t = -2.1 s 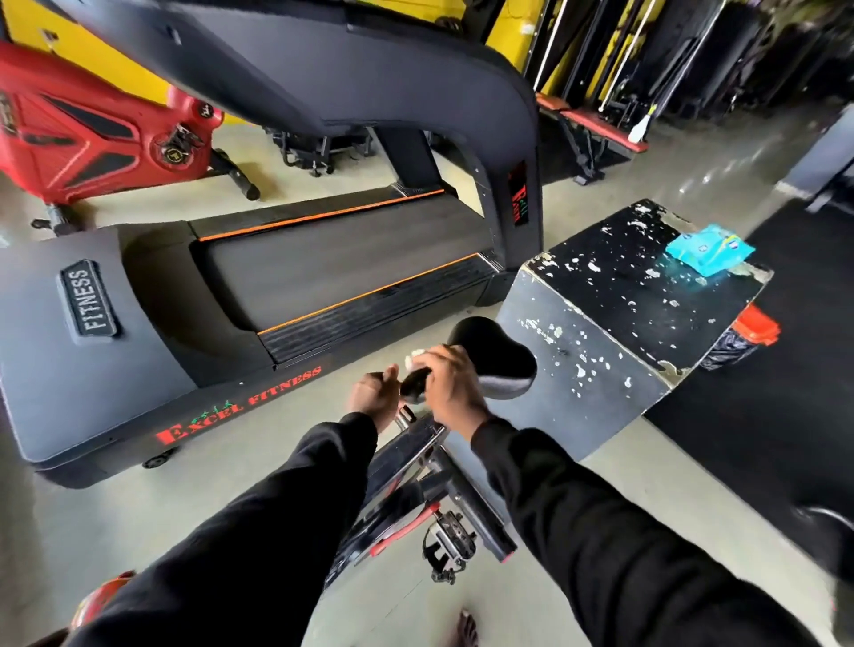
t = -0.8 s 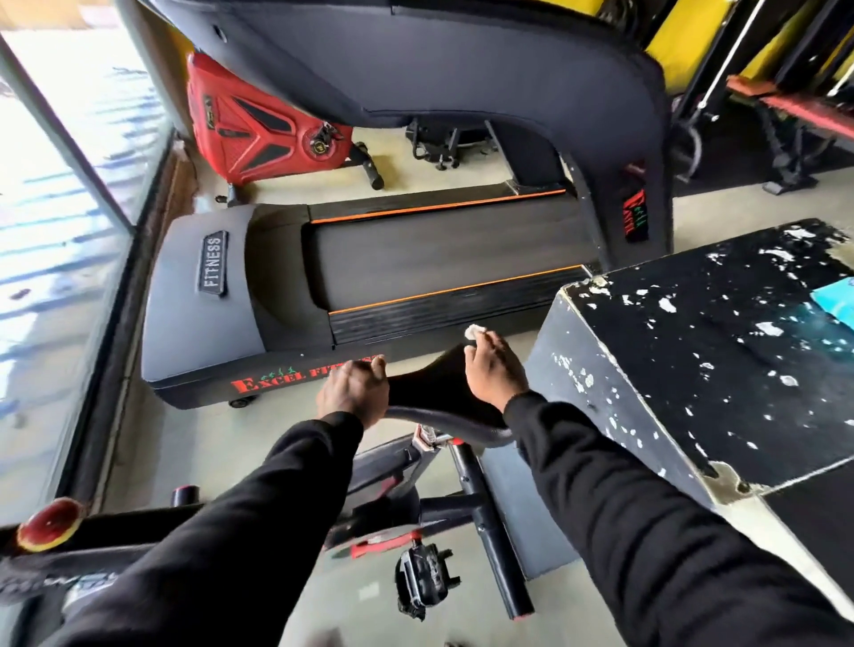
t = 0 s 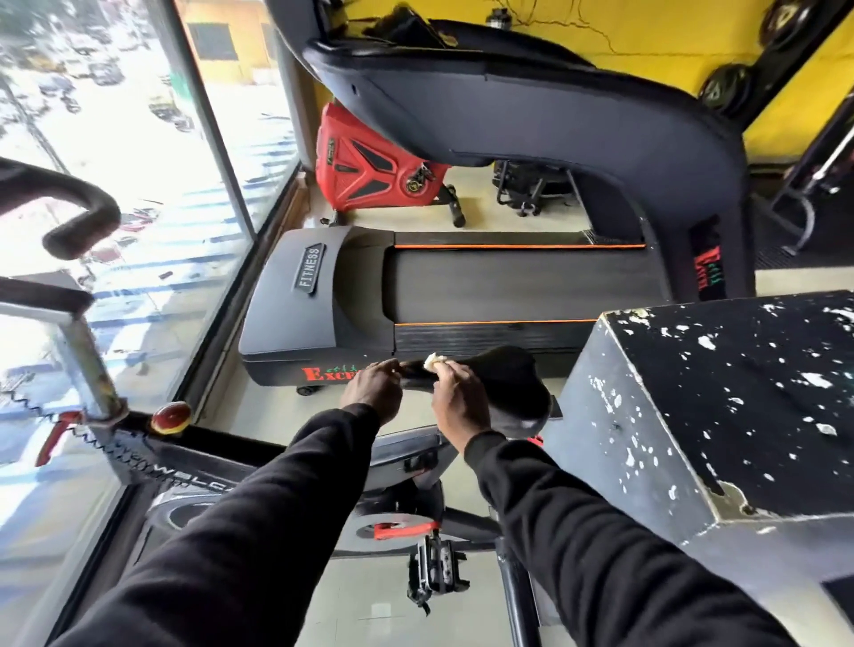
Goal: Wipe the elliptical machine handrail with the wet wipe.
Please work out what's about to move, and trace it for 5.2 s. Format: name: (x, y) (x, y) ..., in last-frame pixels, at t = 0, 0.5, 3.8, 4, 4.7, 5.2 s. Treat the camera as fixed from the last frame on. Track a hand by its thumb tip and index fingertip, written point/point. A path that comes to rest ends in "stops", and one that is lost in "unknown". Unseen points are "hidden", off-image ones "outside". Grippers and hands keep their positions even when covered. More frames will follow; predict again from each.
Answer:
white wet wipe: (434, 362) (328, 348) hidden outside outside hidden
left hand: (391, 371)/(401, 366) (280, 359)/(293, 363) unknown
right hand: (443, 386)/(434, 369) (319, 337)/(323, 337) unknown

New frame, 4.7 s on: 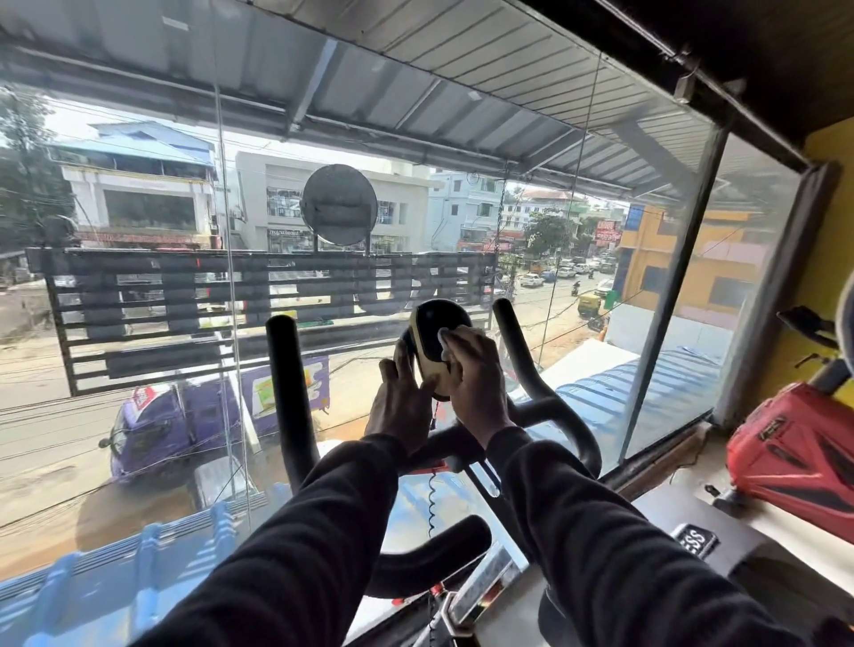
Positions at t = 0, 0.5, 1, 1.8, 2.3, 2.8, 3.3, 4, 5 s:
white wet wipe: (444, 339) hidden hidden (463, 329) (448, 331) (433, 333) (426, 336) (457, 395) outside
left hand: (432, 376)/(407, 331) (436, 375)/(409, 329) (435, 376)/(410, 331) (435, 374)/(406, 330) (435, 377)/(407, 333) (414, 388)/(398, 384) (401, 383)/(396, 391) (425, 420)/(422, 396) outside
right hand: (459, 351)/(450, 336) (431, 306)/(430, 301) (433, 311)/(428, 299) (466, 346)/(463, 331) (478, 388)/(481, 373) (433, 356)/(424, 339) (420, 363)/(411, 354) (458, 403)/(447, 399) outside

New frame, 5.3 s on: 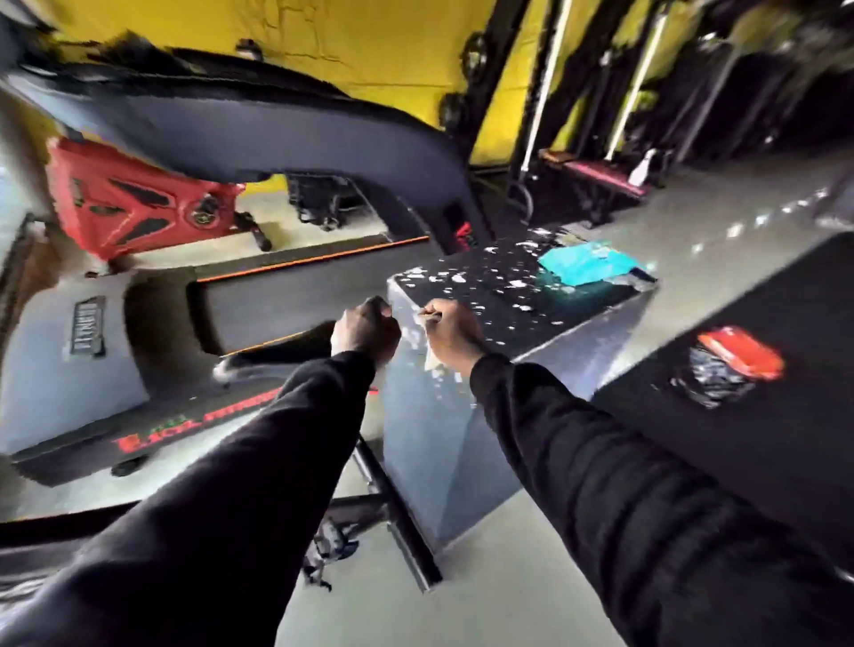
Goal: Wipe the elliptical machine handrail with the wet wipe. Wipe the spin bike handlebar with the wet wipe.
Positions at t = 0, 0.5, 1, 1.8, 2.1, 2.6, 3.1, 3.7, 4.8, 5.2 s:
white wet wipe: (430, 340) (713, 365) (777, 315) (698, 218) (660, 195) (598, 156) (536, 138) (466, 121) (326, 98) (271, 93)
left hand: (389, 318)/(392, 314) (691, 338)/(687, 340) (754, 289)/(752, 291) (676, 208)/(676, 211) (636, 185)/(636, 187) (583, 153)/(583, 155) (521, 135)/(520, 138) (456, 116)/(454, 119) (324, 96)/(321, 99) (272, 91)/(270, 95)
right hand: (425, 320)/(422, 335) (731, 349)/(715, 343) (784, 301)/(774, 304) (700, 206)/(694, 209) (658, 182)/(656, 186) (599, 149)/(600, 153) (530, 131)/(534, 133) (462, 114)/(461, 116) (324, 94)/(324, 96) (268, 89)/(267, 90)

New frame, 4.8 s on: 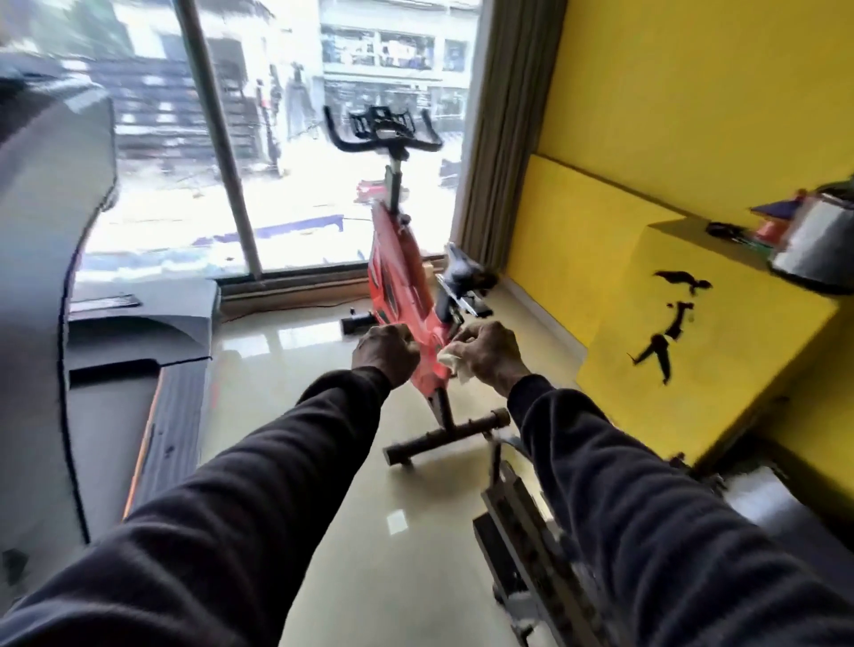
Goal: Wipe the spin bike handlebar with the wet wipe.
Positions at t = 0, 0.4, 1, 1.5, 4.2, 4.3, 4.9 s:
white wet wipe: (454, 360) (375, 246) (330, 158) (330, 125) (323, 103) (325, 109) (324, 110)
left hand: (413, 345)/(413, 344) (344, 240)/(345, 245) (307, 155)/(309, 159) (315, 126)/(316, 129) (333, 134)/(326, 130) stops
right hand: (447, 342)/(454, 348) (376, 234)/(373, 235) (332, 150)/(331, 152) (336, 121)/(334, 119) (324, 104)/(321, 104) (326, 109)/(323, 113) (325, 113)/(324, 119)

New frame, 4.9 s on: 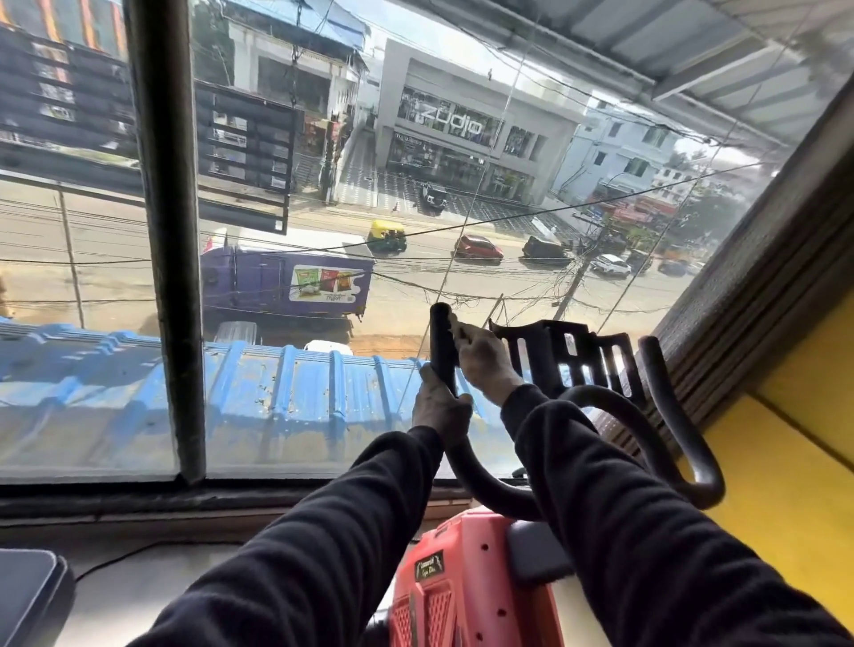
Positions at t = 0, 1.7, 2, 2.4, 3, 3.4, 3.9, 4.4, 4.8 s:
white wet wipe: (456, 330) (439, 365) (451, 374) (460, 379) (464, 399) (466, 413) (471, 440) (510, 469) (535, 484)
left hand: (462, 398)/(443, 376) (437, 330)/(425, 307) (448, 339)/(443, 301) (463, 344)/(456, 348) (473, 348)/(445, 354) (467, 375)/(445, 375) (458, 404)/(448, 399) (469, 434)/(458, 433) (490, 452)/(473, 452)
right hand: (457, 339)/(447, 351) (441, 372)/(441, 358) (458, 381)/(453, 380) (463, 391)/(457, 382) (440, 427)/(449, 389) (459, 412)/(468, 412) (457, 465)/(471, 442) (485, 479)/(503, 479) (505, 494)/(526, 488)

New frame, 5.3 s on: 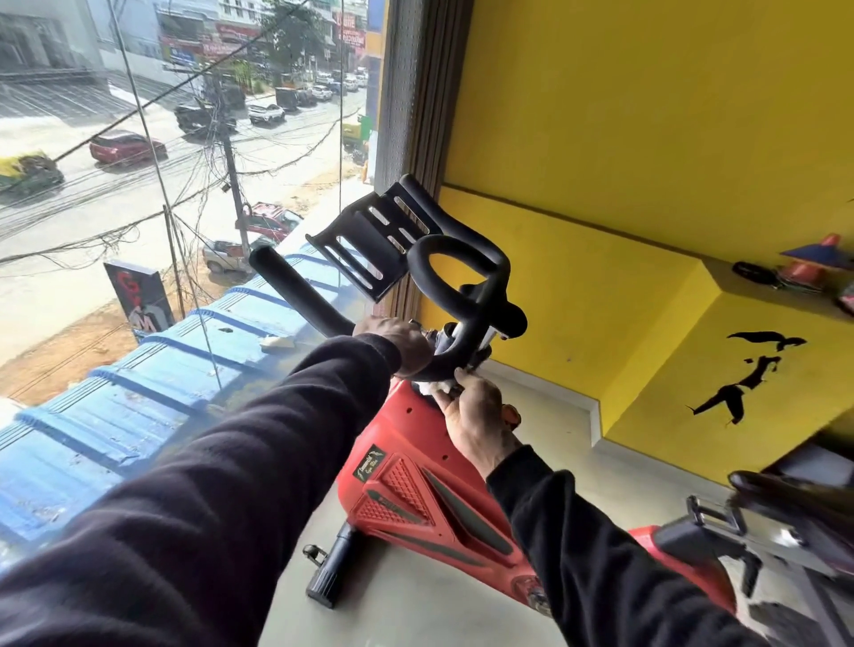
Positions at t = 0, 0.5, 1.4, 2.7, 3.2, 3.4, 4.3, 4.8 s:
white wet wipe: (439, 387) (467, 374) (472, 324) (427, 292) (424, 274) (422, 271) (418, 253) (407, 246)
left hand: (422, 342)/(406, 351) (436, 339)/(408, 344) (445, 333)/(412, 344) (456, 320)/(429, 350) (454, 314)/(417, 334) (452, 316)/(423, 345) (471, 303)/(429, 343) (463, 296)/(422, 267)
right hand: (455, 378)/(442, 368) (477, 343)/(467, 336) (454, 347)/(447, 334) (441, 289)/(431, 300) (431, 277)/(421, 277) (432, 274)/(422, 270) (427, 251)/(414, 254) (422, 261)/(411, 270)

